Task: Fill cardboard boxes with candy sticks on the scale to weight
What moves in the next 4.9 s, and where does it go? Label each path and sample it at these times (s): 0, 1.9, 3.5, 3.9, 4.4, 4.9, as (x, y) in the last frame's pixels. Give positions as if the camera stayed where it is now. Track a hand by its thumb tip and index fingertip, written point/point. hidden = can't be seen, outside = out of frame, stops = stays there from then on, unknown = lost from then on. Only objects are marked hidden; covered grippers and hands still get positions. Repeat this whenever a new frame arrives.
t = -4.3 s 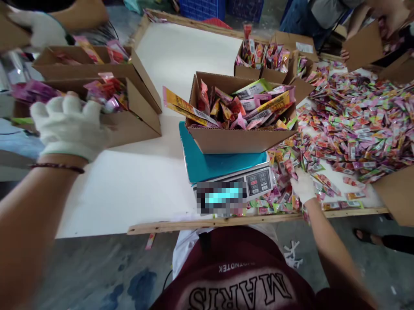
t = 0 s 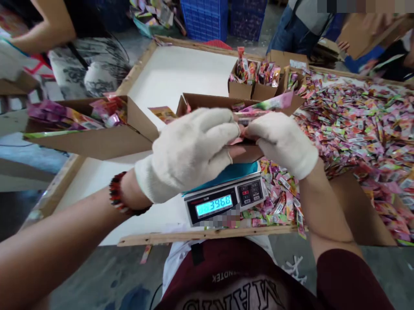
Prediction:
cardboard box of candy sticks: (223, 125) (223, 125) hidden (74, 143) (45, 151) (45, 151)
left hand: (235, 150)/(237, 140) (154, 204)/(155, 201) unknown
right hand: (259, 131)/(249, 135) (332, 171)/(348, 149) (292, 153)/(307, 137) (286, 176)/(289, 169) (303, 150)/(305, 134) (251, 125)/(247, 125)

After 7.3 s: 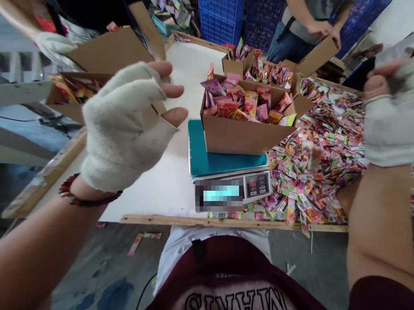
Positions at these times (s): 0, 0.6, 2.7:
cardboard box of candy sticks: (247, 121) (247, 121) (103, 135)
cardboard box of candy sticks: (349, 198) (349, 198) (246, 125)
left hand: (184, 116)/(185, 90) (256, 126)/(266, 114) (98, 144)/(93, 144)
right hand: (372, 82)/(370, 68) (267, 99)/(266, 101) (261, 132)/(255, 125)

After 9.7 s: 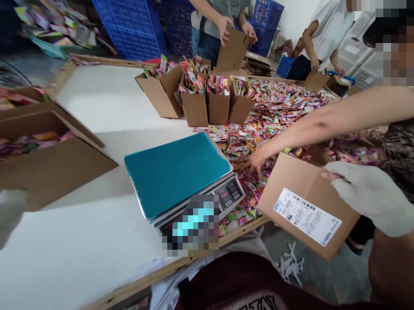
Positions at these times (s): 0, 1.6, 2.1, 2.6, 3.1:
cardboard box with white label: hidden (171, 135) (175, 149) (184, 144) (189, 139)

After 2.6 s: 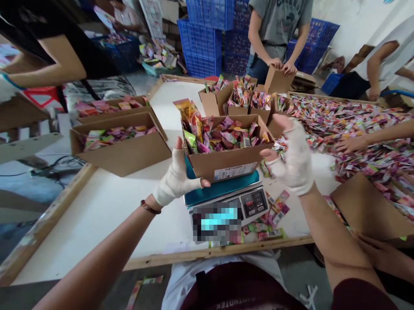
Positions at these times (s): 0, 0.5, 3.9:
cardboard box with white label: (226, 148) (231, 144) (108, 151)
left hand: (210, 184)/(183, 137) (162, 199)/(128, 159) (137, 170)/(120, 153)
right hand: (263, 152)/(273, 118) (278, 204)/(274, 198) (282, 153)/(277, 143)

